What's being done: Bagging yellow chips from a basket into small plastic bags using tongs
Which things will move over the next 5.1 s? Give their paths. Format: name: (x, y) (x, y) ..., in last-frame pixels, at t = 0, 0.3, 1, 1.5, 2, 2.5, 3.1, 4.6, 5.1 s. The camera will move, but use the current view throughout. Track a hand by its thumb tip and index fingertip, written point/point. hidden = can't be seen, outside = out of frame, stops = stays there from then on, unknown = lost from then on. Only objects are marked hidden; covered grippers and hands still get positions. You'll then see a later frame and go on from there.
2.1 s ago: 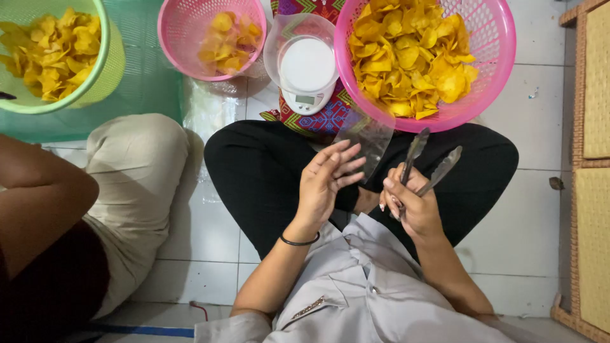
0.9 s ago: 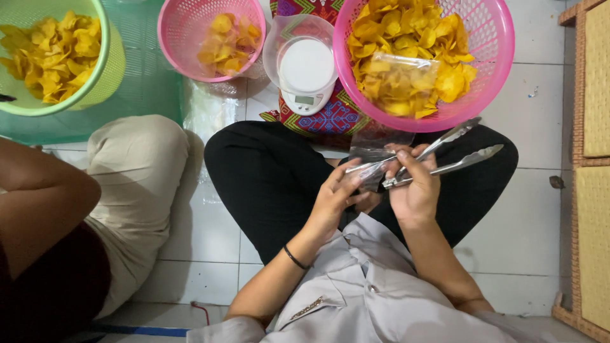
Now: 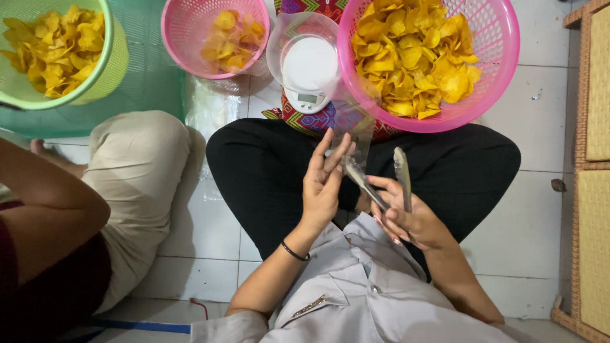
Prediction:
metal tongs: (389, 191) (396, 171) (389, 188) (393, 188) (411, 175) (415, 175) (396, 181) (461, 175) (468, 183)
small clear plastic bag: (354, 129) (353, 122) (364, 117) (346, 114) (370, 112) (362, 121) (336, 123) (413, 135) (421, 140)
left hand: (342, 168)/(328, 131) (351, 172)/(338, 138) (336, 155)/(339, 147) (347, 158)/(348, 132) (359, 159)/(359, 134) (353, 155)/(347, 130) (347, 167)/(347, 157) (283, 233)/(336, 200) outside/(441, 325)
right hand: (388, 213)/(366, 181) (390, 191)/(378, 154) (420, 196)/(372, 177) (418, 180)/(369, 174) (445, 173)/(388, 153) (450, 173)/(388, 155) (427, 165)/(368, 170) (503, 178)/(437, 165) (511, 193)/(446, 177)

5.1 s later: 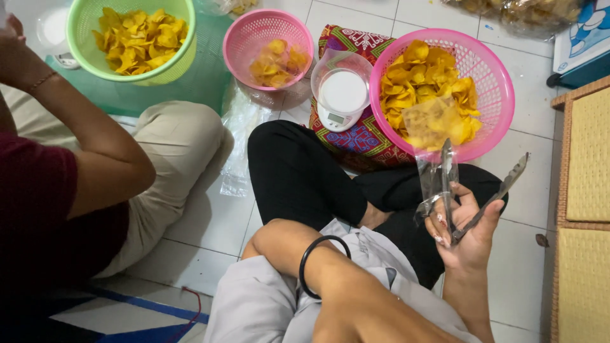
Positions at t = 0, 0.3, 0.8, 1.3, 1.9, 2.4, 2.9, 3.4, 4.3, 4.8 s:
metal tongs: (467, 195) (469, 194) (438, 203) (397, 206) (403, 193) (402, 188) (415, 183) (435, 175) (434, 186) (422, 186)
small clear plastic bag: (434, 157) (438, 157) (401, 167) (351, 173) (321, 162) (353, 172) (377, 165) (403, 148) (352, 127) (399, 156)
left hand: (335, 283)/(448, 252) (324, 326)/(463, 305) (372, 175)/(361, 138) (387, 198)/(391, 183) (361, 173)/(358, 157) (391, 197)/(390, 184) (400, 191)/(399, 164) (427, 159)/(422, 136) (360, 106)/(351, 99) (408, 141)/(396, 118)
right hand: (500, 204)/(450, 190) (504, 206)/(454, 189) (462, 217)/(429, 191) (414, 228)/(394, 192) (410, 210)/(409, 189) (396, 216)/(422, 175) (413, 206)/(440, 180) (424, 199)/(451, 179) (434, 207)/(458, 192) (427, 201)/(439, 188)

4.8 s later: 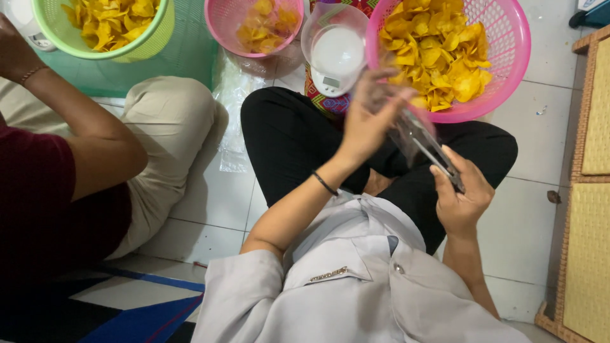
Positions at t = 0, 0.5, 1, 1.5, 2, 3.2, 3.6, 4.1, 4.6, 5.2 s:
metal tongs: (427, 146) (432, 122) (438, 125) (397, 159) (395, 166) (398, 136) (395, 134) (392, 128) (398, 150) (402, 163)
small clear plastic bag: (400, 114) (422, 87) (431, 107) (374, 146) (371, 159) (395, 138) (390, 137) (383, 131) (385, 145) (382, 145)
left hand: (410, 96)/(396, 72) (457, 130)/(423, 82) (426, 159)/(406, 136) (399, 163)/(411, 142) (391, 177)/(402, 155) (398, 148)/(395, 131) (397, 145)/(393, 129) (397, 141)/(395, 119) (396, 165)/(403, 132) (410, 162)/(410, 146)
right hand: (432, 162)/(445, 147) (445, 153)/(440, 146) (443, 154)/(455, 142) (403, 173)/(412, 159) (334, 198)/(343, 191) (343, 177)/(339, 155) (341, 178)/(341, 155) (422, 148)/(443, 133) (406, 160)/(418, 146) (396, 168)/(408, 161)

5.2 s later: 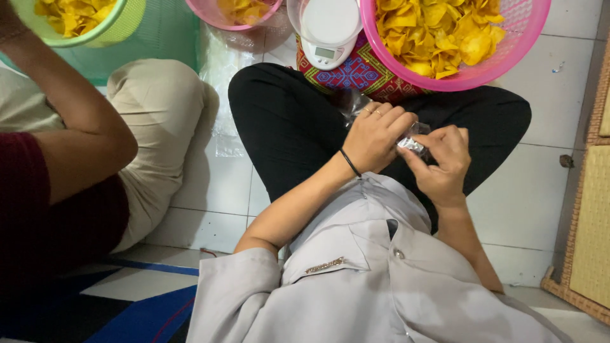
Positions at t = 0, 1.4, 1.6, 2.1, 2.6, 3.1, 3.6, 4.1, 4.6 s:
metal tongs: (404, 141) (426, 125) (418, 134) (417, 136) (407, 142) (451, 137) (530, 116) (533, 121) (527, 121)
small clear plastic bag: (381, 122) (411, 118) (403, 125) (399, 125) (388, 128) (382, 124) (413, 164) (412, 163) (435, 187)
left hand: (412, 139)/(413, 121) (364, 116)/(363, 94) (375, 122)/(373, 102) (375, 116)/(373, 97) (398, 146)/(410, 108) (369, 117)/(372, 114) (401, 144)/(410, 148) (442, 170)/(439, 177) (448, 176)/(450, 184)
right hand: (398, 147)/(411, 139) (453, 142)/(465, 128) (440, 147)/(449, 134) (418, 150)/(429, 135) (408, 152)/(416, 140) (452, 145)/(464, 133) (547, 136)/(545, 131) (550, 141)/(552, 138) (546, 141)/(549, 137)

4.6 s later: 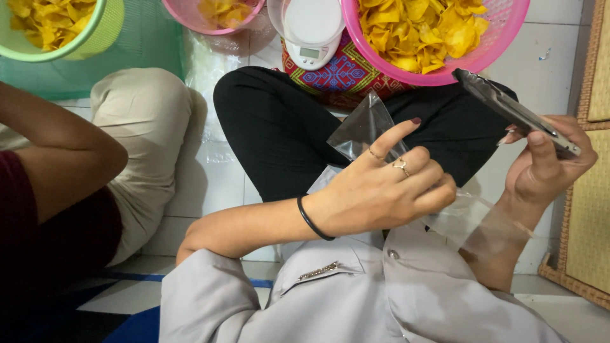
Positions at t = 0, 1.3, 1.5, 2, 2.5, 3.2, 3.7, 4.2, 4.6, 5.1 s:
metal tongs: (515, 111) (493, 62) (497, 47) (490, 51) (489, 57) (489, 77) (472, 49) (499, 59) (464, 122) (401, 133)
small clear plastic bag: (424, 186) (362, 139) (361, 136) (360, 130) (361, 127) (363, 119) (361, 114) (361, 111) (359, 111) (366, 124)
yellow chip: hidden hidden hidden hidden hidden hidden hidden hidden (396, 106) (351, 125)
left hand: (436, 174)/(438, 182) (352, 131)/(355, 131) (354, 131)/(353, 130) (350, 131)/(350, 130) (346, 132)/(349, 127) (349, 127)/(347, 121) (349, 123)/(345, 118) (348, 122)/(348, 110) (346, 119)/(345, 106) (357, 133)/(354, 109)
right hand: (534, 131)/(537, 126) (494, 68)/(509, 66) (500, 45)/(513, 53) (496, 51)/(502, 58) (498, 61)/(502, 68) (509, 88)/(510, 94) (481, 52)/(488, 53) (514, 64)/(523, 71) (484, 123)/(483, 131) (411, 132)/(417, 132)

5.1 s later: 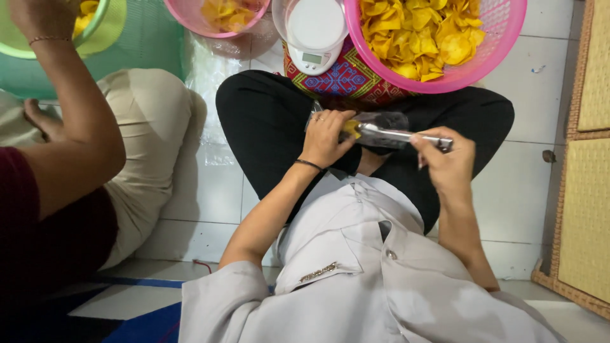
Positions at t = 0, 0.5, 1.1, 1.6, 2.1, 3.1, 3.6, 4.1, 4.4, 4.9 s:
metal tongs: (400, 137) (384, 146) (417, 130) (419, 132) (418, 143) (442, 129) (413, 153) (485, 91) (458, 50) (447, 28)
small clear plastic bag: (365, 128) (365, 140) (388, 119) (378, 114) (375, 123) (393, 105) (381, 147) (376, 138) stops
yellow chip: (351, 129) (356, 122) (364, 112) (358, 109) (356, 118) (362, 95) hidden hidden hidden hidden
left hand: (357, 136)/(354, 113) (369, 148)/(367, 133) (381, 148)/(365, 108) (351, 115)/(351, 96) (337, 114)/(342, 96) (343, 123)/(312, 95) (378, 145)/(379, 132) (359, 144)/(364, 133) stops
right hand: (410, 136)/(415, 136) (384, 154)/(393, 143) (417, 141)/(428, 134) (431, 141)/(433, 129) (421, 154)/(427, 138) (445, 138)/(456, 128) (415, 162)/(419, 147) (492, 98)/(504, 92) (462, 53)/(474, 47) (453, 26)/(462, 27)

